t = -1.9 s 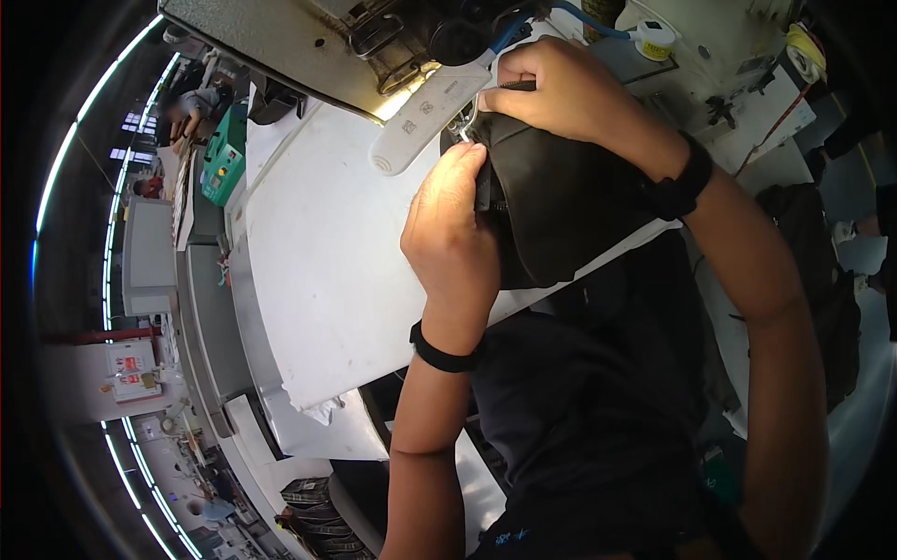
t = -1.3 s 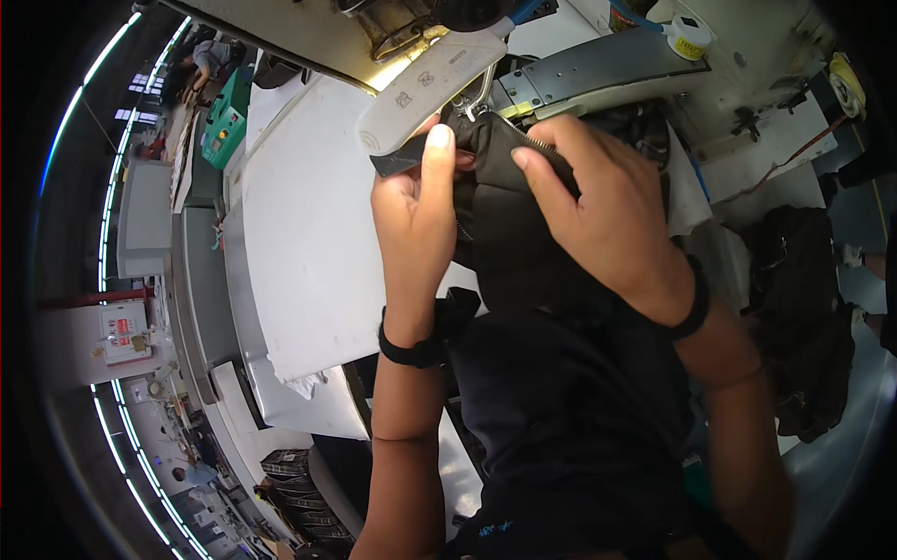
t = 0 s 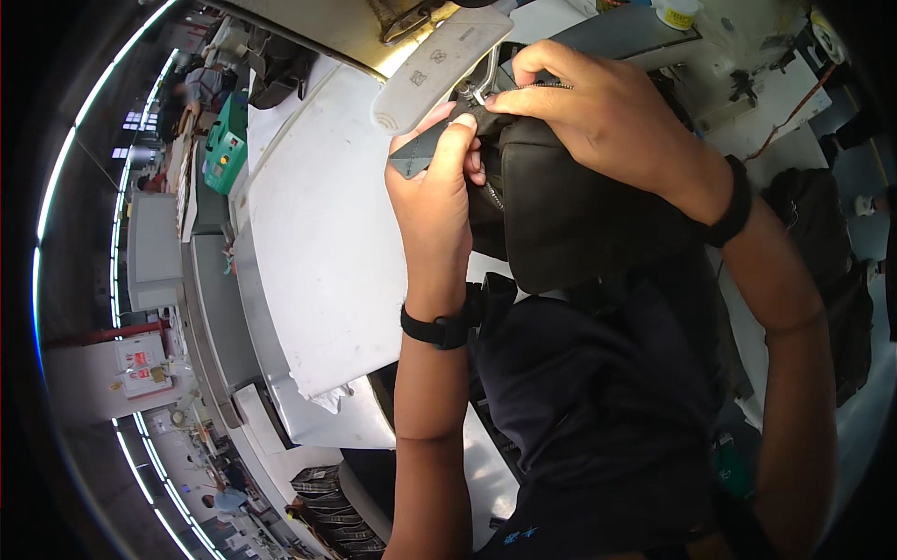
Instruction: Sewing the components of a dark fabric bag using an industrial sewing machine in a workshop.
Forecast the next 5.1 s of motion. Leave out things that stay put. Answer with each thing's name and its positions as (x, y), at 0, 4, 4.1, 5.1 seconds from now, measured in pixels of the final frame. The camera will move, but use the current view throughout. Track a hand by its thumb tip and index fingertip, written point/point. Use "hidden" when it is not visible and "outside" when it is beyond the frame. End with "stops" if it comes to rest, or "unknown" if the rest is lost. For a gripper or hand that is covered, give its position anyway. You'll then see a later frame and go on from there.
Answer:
dark zippered bag with plaid lining: (575, 196) (483, 222) (482, 218) (482, 232)
blue thread snips: hidden (700, 143) (700, 143) (715, 128)
left hand: (464, 118)/(454, 108) (363, 238)/(355, 220) (359, 250)/(350, 232) (408, 250)/(376, 245)

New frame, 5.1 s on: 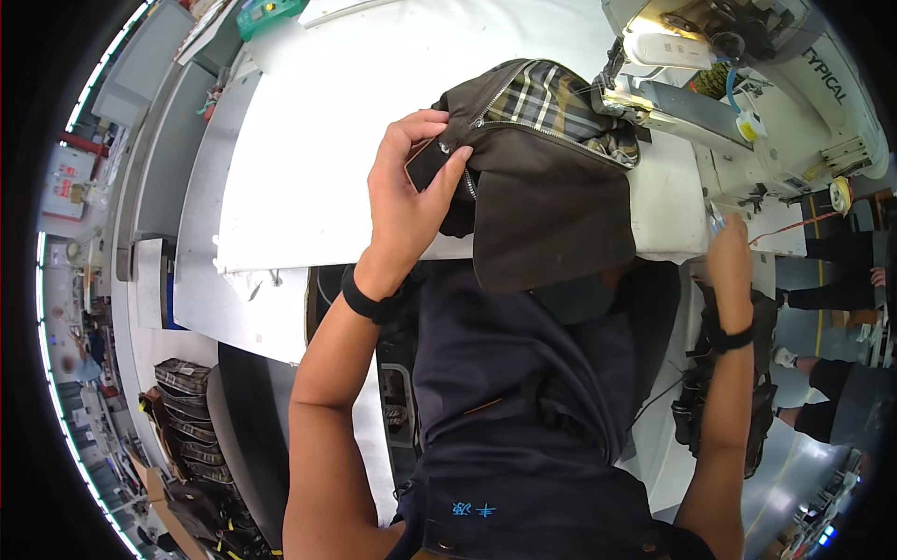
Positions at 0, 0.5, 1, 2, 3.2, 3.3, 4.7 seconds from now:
dark zippered bag with plaid lining: (544, 175) (541, 172) (525, 174) (463, 198) (458, 223) (458, 224) (434, 224)
blue thread snips: (716, 217) (564, 111) (570, 121) (713, 228) stops
left hand: (464, 152)/(441, 130) (458, 153)/(439, 130) (440, 156)/(424, 134) (329, 152)/(348, 129) (328, 131)/(375, 135) (324, 129)/(373, 132) (397, 167)/(409, 140)
right hand: (723, 223)/(725, 213) (590, 127)/(578, 104) (581, 131)/(577, 118) (711, 229)/(713, 200) (469, 180)/(465, 185) (475, 179)/(470, 187) (523, 149)/(466, 160)

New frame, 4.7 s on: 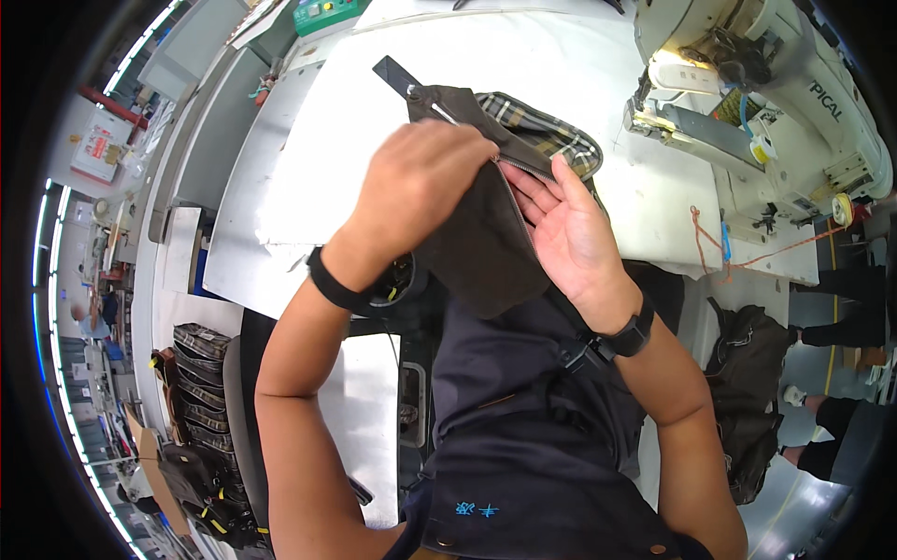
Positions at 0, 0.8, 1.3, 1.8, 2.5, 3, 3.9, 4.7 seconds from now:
dark zippered bag with plaid lining: (491, 203) (507, 211) (503, 202) (266, 161) outside outside hidden hidden
dark zippered bag with plaid lining: hidden hidden hidden hidden hidden hidden (756, 351) (816, 364)
left hand: (460, 156)/(474, 135) (399, 153)/(411, 135) (405, 189)/(415, 131) (216, 104)/(204, 118) outside outside/(738, 467) (452, 189)/(457, 192) (465, 212)/(470, 204)
right hand: (565, 155)/(516, 161) (567, 143)/(513, 166) (550, 79)/(502, 116) (624, 188)/(609, 198) (634, 212)/(621, 213) (631, 197)/(619, 202) (732, 374)/(747, 377) (821, 385)/(809, 392)

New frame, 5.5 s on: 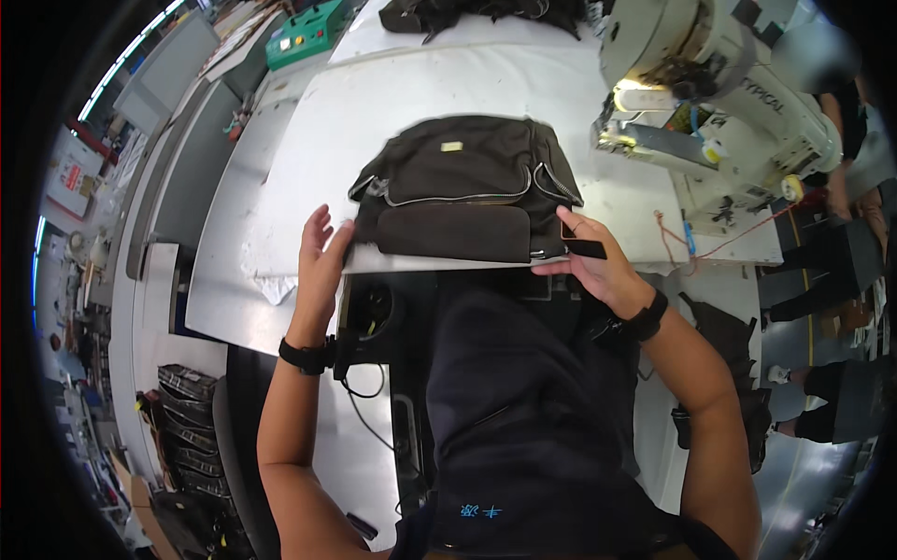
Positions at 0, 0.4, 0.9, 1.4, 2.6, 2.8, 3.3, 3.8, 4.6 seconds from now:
dark zippered bag with plaid lining: (462, 189) (465, 201) (461, 205) (461, 203) (457, 224) (459, 226) (444, 231) (485, 261) (532, 259)
left hand: (341, 222)/(334, 208) (450, 256)/(453, 226) (496, 257)/(492, 229) (485, 258)/(487, 233) (343, 236)/(340, 222) (337, 227)/(330, 222) (328, 116)/(326, 126) (346, 37)/(349, 51) (505, 36)/(479, 59)
right hand: (568, 207)/(552, 223) (576, 264)/(566, 276) (518, 232)/(509, 219) (511, 222)/(514, 212) (501, 262)/(487, 227) (492, 269)/(474, 235) (536, 257)/(534, 238) (542, 277)/(562, 252) (530, 258)/(547, 235)

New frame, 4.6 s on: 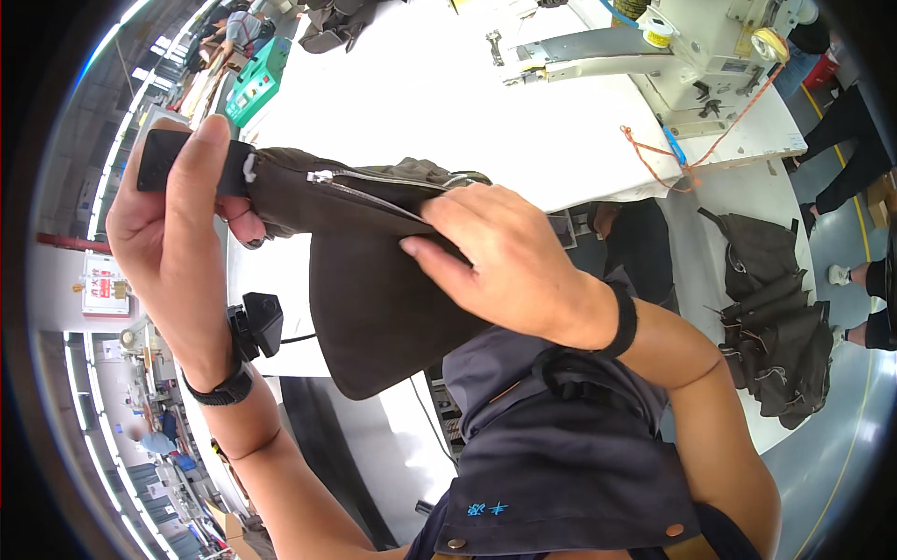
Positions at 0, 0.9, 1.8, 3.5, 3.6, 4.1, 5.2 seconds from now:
dark zippered bag with plaid lining: (385, 259) (310, 243) (385, 270) (334, 137) (336, 129) (401, 120) (388, 126)
left hand: (206, 130)/(220, 145) (150, 195)/(204, 128) (314, 194)/(326, 185) (172, 183)/(174, 165) (159, 178)/(159, 162) (349, 94)/(343, 92) (352, 120)/(351, 110)
right hand: (422, 245)/(428, 217) (306, 165)/(278, 172) (382, 186)/(360, 203) (219, 144)/(228, 173) (206, 136)/(215, 164) (405, 81)/(405, 80) (413, 110)/(415, 91)

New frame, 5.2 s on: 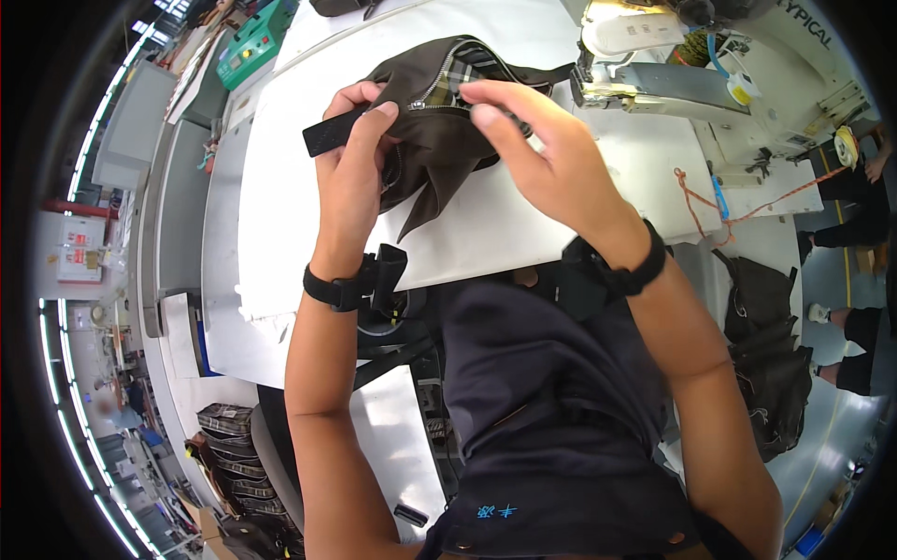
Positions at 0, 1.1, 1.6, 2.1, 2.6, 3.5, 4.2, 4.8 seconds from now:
dark zippered bag with plaid lining: (435, 126) (538, 135) (562, 135) (575, 134) (581, 141) stops
left hand: (384, 108)/(382, 93) (510, 93)/(502, 86) (538, 75)/(535, 70) (545, 74)/(553, 73) (560, 81)/(547, 74) (567, 78)/(561, 70) (568, 86)/(555, 70) (570, 88)/(554, 73)
right hand: (480, 115)/(480, 87) (562, 130)/(564, 131) (595, 108)/(598, 113) (606, 110)/(611, 115) (609, 112)/(611, 116) (615, 101)/(609, 108) (609, 106)/(601, 114) (618, 99)/(620, 92)

